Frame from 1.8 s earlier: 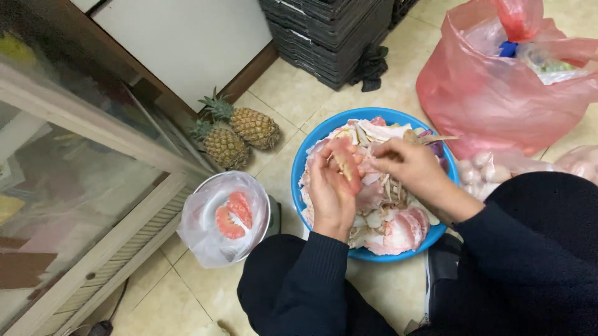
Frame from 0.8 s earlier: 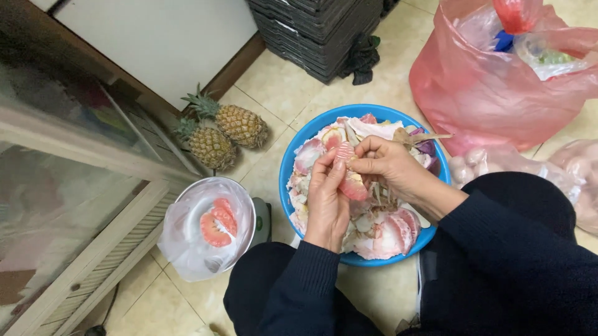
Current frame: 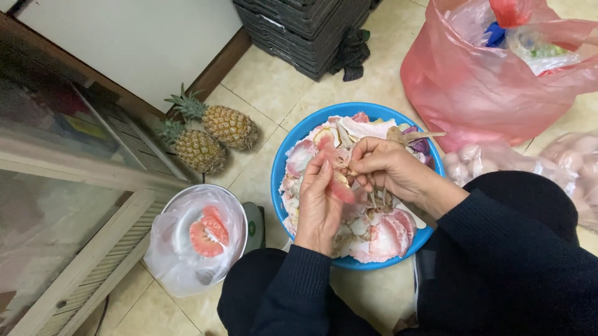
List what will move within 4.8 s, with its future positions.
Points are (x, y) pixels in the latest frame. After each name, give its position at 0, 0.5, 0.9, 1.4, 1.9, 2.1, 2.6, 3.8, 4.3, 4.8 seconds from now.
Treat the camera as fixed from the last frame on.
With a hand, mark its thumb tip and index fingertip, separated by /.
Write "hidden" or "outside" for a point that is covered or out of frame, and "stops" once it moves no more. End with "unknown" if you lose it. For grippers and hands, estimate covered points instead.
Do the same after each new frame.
peeled pink pomelo segment: (338, 179) (335, 176) (332, 172) (327, 176) (326, 171) (325, 172) (327, 175) (309, 172) (315, 176) (310, 179)
knife with dark blade and wooden handle: hidden hidden hidden hidden hidden hidden hidden (389, 179) (411, 203) (383, 237)
left hand: (326, 164)/(325, 154) (323, 161)/(321, 150) (324, 160)/(320, 146) (314, 164)/(312, 150) (318, 158)/(316, 147) (318, 158)/(317, 146) (319, 161)/(320, 145) (284, 152)/(296, 135) (285, 152)/(303, 140) (274, 155)/(302, 155)
right hand: (353, 163)/(354, 158) (355, 165)/(353, 163) (343, 176)/(345, 176) (341, 175)/(342, 178) (340, 184)/(341, 176) (339, 184)/(340, 180) (343, 188)/(341, 183) (402, 205)/(388, 166) (404, 200)/(397, 167) (369, 258)/(357, 201)

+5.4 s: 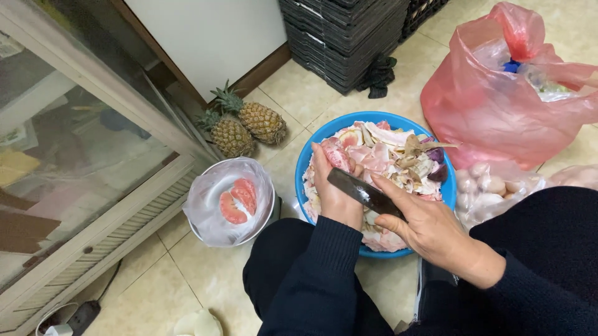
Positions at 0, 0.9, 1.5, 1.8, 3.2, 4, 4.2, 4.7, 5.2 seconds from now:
peeled pink pomelo segment: (337, 159) (353, 167) (348, 166) (337, 162) (347, 160) (354, 164) (358, 162) (369, 178) (358, 177)
knife with dark blade and wooden handle: (394, 209) (396, 191) (411, 190) (390, 211) (393, 212) (380, 206) (384, 203) (414, 205) (452, 206)
left hand: (307, 144)/(331, 156) (332, 137)/(345, 140) (322, 146)/(337, 135) (309, 150)/(326, 138) (325, 152)/(338, 137) (335, 159)/(328, 142) (344, 160)/(334, 141) (353, 158)/(355, 141) (340, 158)/(352, 139)
right hand: (376, 219)/(371, 174) (391, 181)/(371, 160) (402, 197)/(398, 149) (374, 223)/(374, 172) (382, 225)/(378, 174) (370, 214)/(364, 175) (373, 214)/(364, 173) (408, 197)/(380, 178) (429, 168)/(425, 132)

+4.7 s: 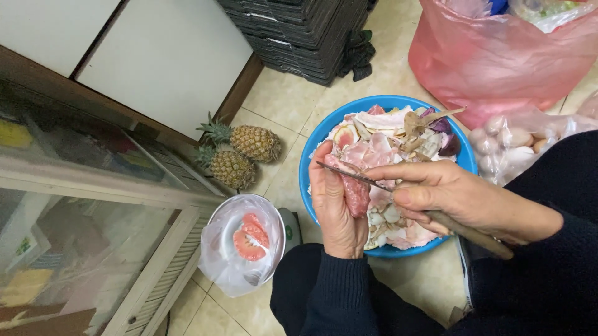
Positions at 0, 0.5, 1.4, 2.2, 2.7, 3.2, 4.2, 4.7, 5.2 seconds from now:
peeled pink pomelo segment: (352, 189) (342, 190) (348, 190) (365, 202) (349, 200) (247, 227) (235, 244) stops
knife with dark blade and wooden handle: (411, 201) (455, 188) (390, 214) (392, 198) (437, 175) (421, 180) (440, 172) (444, 162) (426, 174)
pomelo segment with pale membrane: (429, 215) (429, 215) (429, 215) (429, 215) (429, 215) (429, 215) (429, 215) (419, 207) (357, 195)
left hand: (331, 171)/(330, 147) (318, 174)/(326, 148) (338, 184)/(319, 152) (352, 182)/(343, 152) (332, 179)/(325, 149) (223, 220)/(220, 207) (291, 204)/(286, 198) (421, 214)/(403, 200) (330, 168)/(338, 172)
right hand: (401, 195)/(369, 179) (417, 155)/(407, 111) (376, 229)/(354, 177) (379, 217)/(362, 181) (418, 159)/(409, 151) (407, 184)/(401, 142) (424, 170)/(427, 143) (431, 154)/(433, 129) (431, 190)/(418, 140)

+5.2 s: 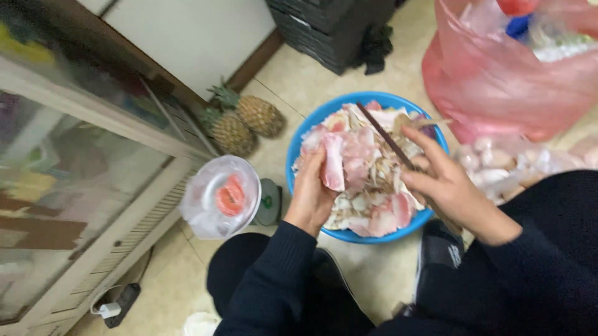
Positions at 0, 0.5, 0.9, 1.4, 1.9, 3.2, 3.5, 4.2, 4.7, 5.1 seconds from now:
knife with dark blade and wooden handle: (407, 163) (384, 202) (380, 195) (373, 186) (372, 193) (399, 137) (418, 165) (356, 179) (385, 139) (394, 139)
pomelo segment with pale membrane: (333, 161) (323, 143) (310, 140) (319, 143) (318, 145) (328, 159) (323, 162) (326, 163) (329, 170) (342, 185)
left hand: (320, 140)/(328, 147) (302, 124)/(315, 134) (291, 117)/(301, 132) (306, 119)/(315, 135) (305, 118)/(315, 132) (319, 138)/(334, 135) (314, 143)/(327, 134) (316, 143)/(324, 144) (325, 145)/(335, 140) (345, 162)/(366, 152)
right hand: (408, 178)/(407, 131) (370, 217)/(367, 164) (363, 210)/(359, 163) (355, 199)/(348, 147) (361, 207)/(351, 151) (397, 139)/(382, 109) (393, 162)/(386, 119) (340, 196)/(329, 155) (389, 134)/(371, 107) (394, 124)/(376, 108)

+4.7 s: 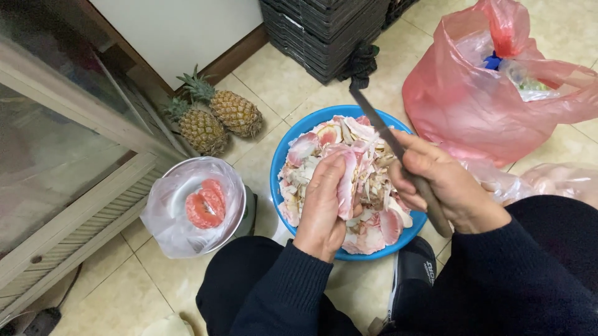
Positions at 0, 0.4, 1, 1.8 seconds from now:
knife with dark blade and wooden handle: (402, 157) (403, 157) (391, 181) (412, 204)
pomelo segment with pale membrane: (347, 184) (366, 203) (339, 167) (357, 177)
left hand: (338, 156)/(346, 152) (365, 177)/(384, 168) (321, 144)/(326, 143) (339, 153)/(351, 150)
right hand: (408, 152)/(391, 123) (407, 142)/(387, 124) (383, 189)/(392, 161) (368, 162)/(366, 159)

